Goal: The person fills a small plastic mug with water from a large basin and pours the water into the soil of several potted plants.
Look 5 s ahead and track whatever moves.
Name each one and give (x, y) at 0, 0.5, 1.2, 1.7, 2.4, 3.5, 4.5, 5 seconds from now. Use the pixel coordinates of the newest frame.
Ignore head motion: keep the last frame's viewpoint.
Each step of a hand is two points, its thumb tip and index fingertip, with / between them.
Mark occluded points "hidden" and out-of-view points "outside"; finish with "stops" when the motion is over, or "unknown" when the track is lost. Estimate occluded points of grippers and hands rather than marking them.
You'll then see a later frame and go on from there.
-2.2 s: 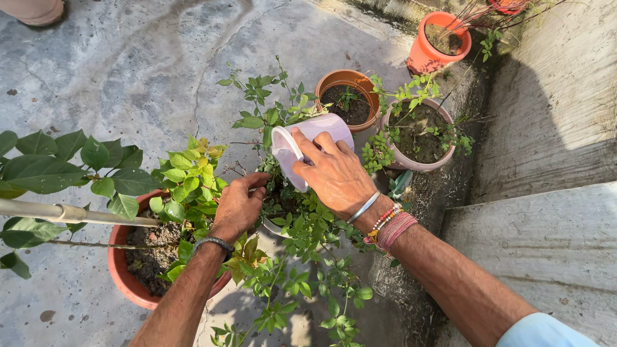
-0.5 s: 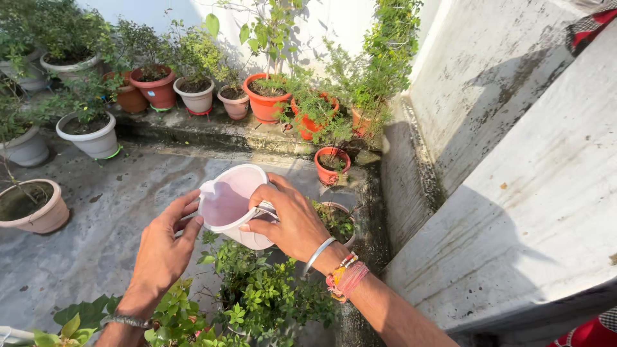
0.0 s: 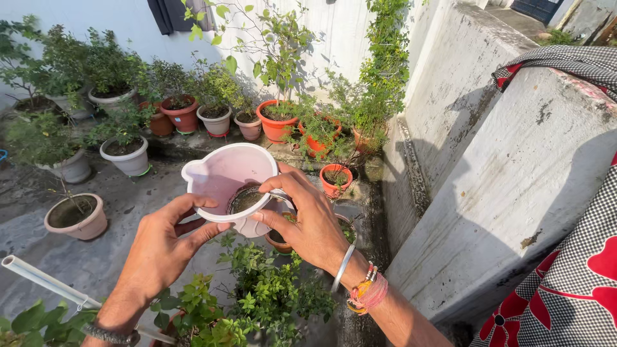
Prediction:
pale pink plastic mug: (234, 187) outside outside hidden hidden hidden hidden hidden
left hand: (222, 227)/(214, 203) outside outside unknown
right hand: (254, 219)/(265, 189) (52, 270)/(33, 203) outside outside unknown

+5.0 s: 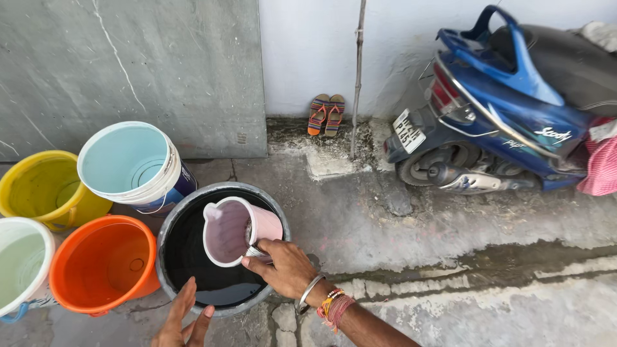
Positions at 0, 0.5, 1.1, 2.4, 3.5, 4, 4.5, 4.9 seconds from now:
pale pink plastic mug: (241, 230) (242, 234) (246, 237) (203, 182) hidden hidden hidden hidden
left hand: (208, 304)/(186, 280) (219, 286)/(201, 273) (223, 279)/(205, 271) (207, 226)/(186, 210) unknown
right hand: (242, 262)/(254, 256) (253, 260)/(256, 249) (258, 254)/(261, 249) (236, 188)/(237, 205) unknown

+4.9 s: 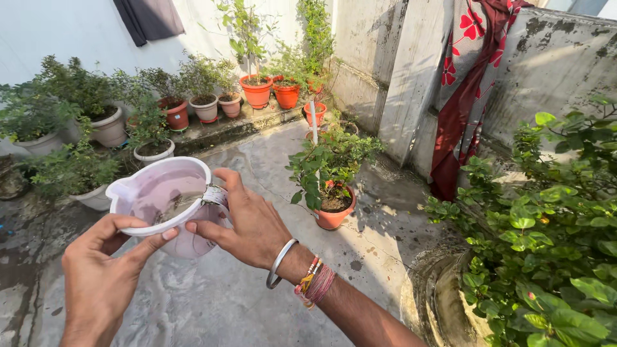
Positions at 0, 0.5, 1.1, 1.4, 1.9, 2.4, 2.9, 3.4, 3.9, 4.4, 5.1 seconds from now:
pale pink plastic mug: (169, 204) (296, 80) (352, 28) (366, 21) (367, 25) (355, 33) (353, 63) (354, 87) (355, 96) (358, 107) (359, 104)
left hand: (165, 235)/(149, 229) (293, 100)/(284, 97) (349, 44)/(343, 42) (363, 35)/(358, 32) (366, 35)/(365, 32) (358, 40)/(356, 38) (356, 68)/(352, 65) (357, 91)/(354, 90) (360, 101)/(357, 99) (362, 107)/(360, 105) (358, 107)/(353, 101)
right hand: (189, 225)/(212, 176) (313, 85)/(318, 84) (361, 38)/(370, 20) (375, 32)/(378, 12) (375, 33)/(372, 26) (364, 30)/(366, 41) (360, 62)/(362, 66) (360, 87)/(362, 89) (366, 95)/(367, 95) (364, 115)/(364, 112) (359, 116)/(358, 111)

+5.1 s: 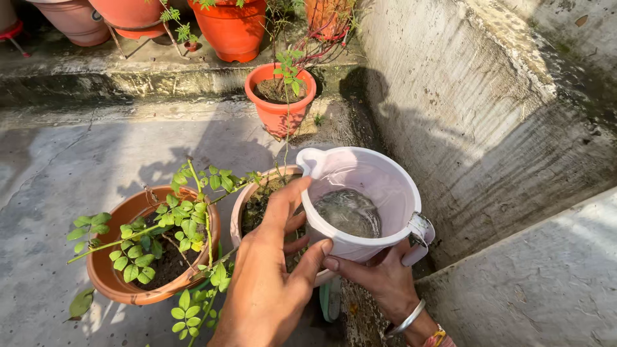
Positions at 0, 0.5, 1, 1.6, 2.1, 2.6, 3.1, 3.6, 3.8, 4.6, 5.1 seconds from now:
pale pink plastic mug: (359, 202) (350, 197) (362, 198) (358, 208) (368, 211) (374, 215) (370, 217) (353, 212) (352, 206) (372, 200) (376, 199)
left hand: (325, 247)/(308, 191) (324, 268)/(298, 195) (367, 266)/(316, 200) (358, 257)/(330, 201) (374, 264)/(341, 214) (392, 273)/(339, 217) (396, 281)/(327, 229) (373, 269)/(313, 223) (364, 262)/(312, 216) (358, 258)/(329, 208) (362, 256)/(333, 206)
right hand: (334, 263)/(355, 220) (328, 254)/(355, 190) (354, 254)/(380, 189) (366, 268)/(379, 194) (377, 266)/(388, 196) (375, 262)/(389, 189) (372, 268)/(386, 192) (354, 257)/(369, 189) (355, 250)/(372, 184) (367, 235)/(391, 182) (369, 233)/(398, 178)

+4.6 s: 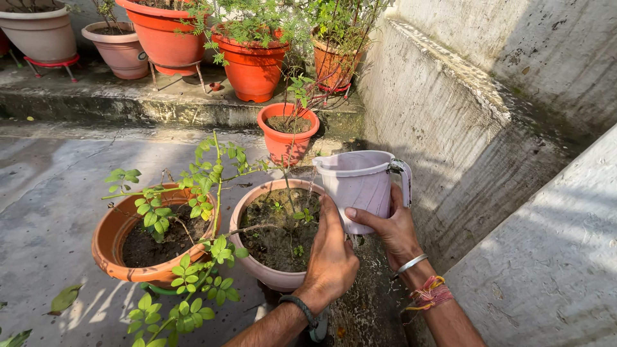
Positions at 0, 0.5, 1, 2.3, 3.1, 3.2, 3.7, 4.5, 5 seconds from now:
pale pink plastic mug: (357, 189) (360, 188) (363, 189) (344, 190) (336, 189) (339, 189) (363, 184) (262, 160) (202, 161)
left hand: (343, 243)/(320, 195) (346, 241)/(323, 194) (347, 243)/(326, 194) (344, 249)/(310, 204) (337, 248)/(301, 204) (340, 247)/(304, 203) (354, 238)/(323, 191) (286, 224)/(211, 172) (242, 210)/(172, 174)
right hand: (350, 214)/(374, 179) (353, 212)/(380, 176) (355, 213)/(381, 178) (340, 221)/(362, 175) (331, 220)/(355, 175) (334, 218)/(358, 174) (354, 210)/(378, 173) (259, 203)/(279, 143) (205, 193)/(221, 135)

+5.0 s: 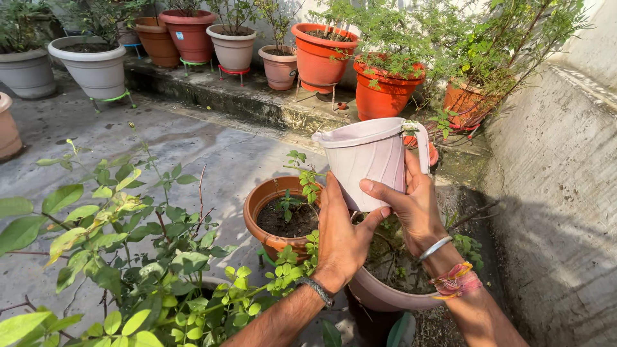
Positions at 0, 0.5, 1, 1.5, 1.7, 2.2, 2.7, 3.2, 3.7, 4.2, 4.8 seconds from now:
pale pink plastic mug: (365, 162) (362, 163) (359, 158) (358, 155) (358, 153) (359, 149) (349, 147) stops
left hand: (387, 211)/(338, 167) (388, 208)/(328, 174) (384, 201)/(331, 170) (381, 197)/(327, 168) (381, 194)/(330, 164) (379, 189)/(340, 160) (373, 185)/(333, 160) (372, 183)/(331, 157) (371, 183)/(330, 158) (371, 184)/(325, 153) (371, 184)/(320, 155)
right hand: (365, 187)/(382, 145) (363, 186)/(378, 145) (360, 179)/(374, 141) (357, 174)/(375, 138) (357, 172)/(380, 134) (358, 169)/(378, 136) (351, 167)/(377, 134) (349, 164)/(372, 131) stops

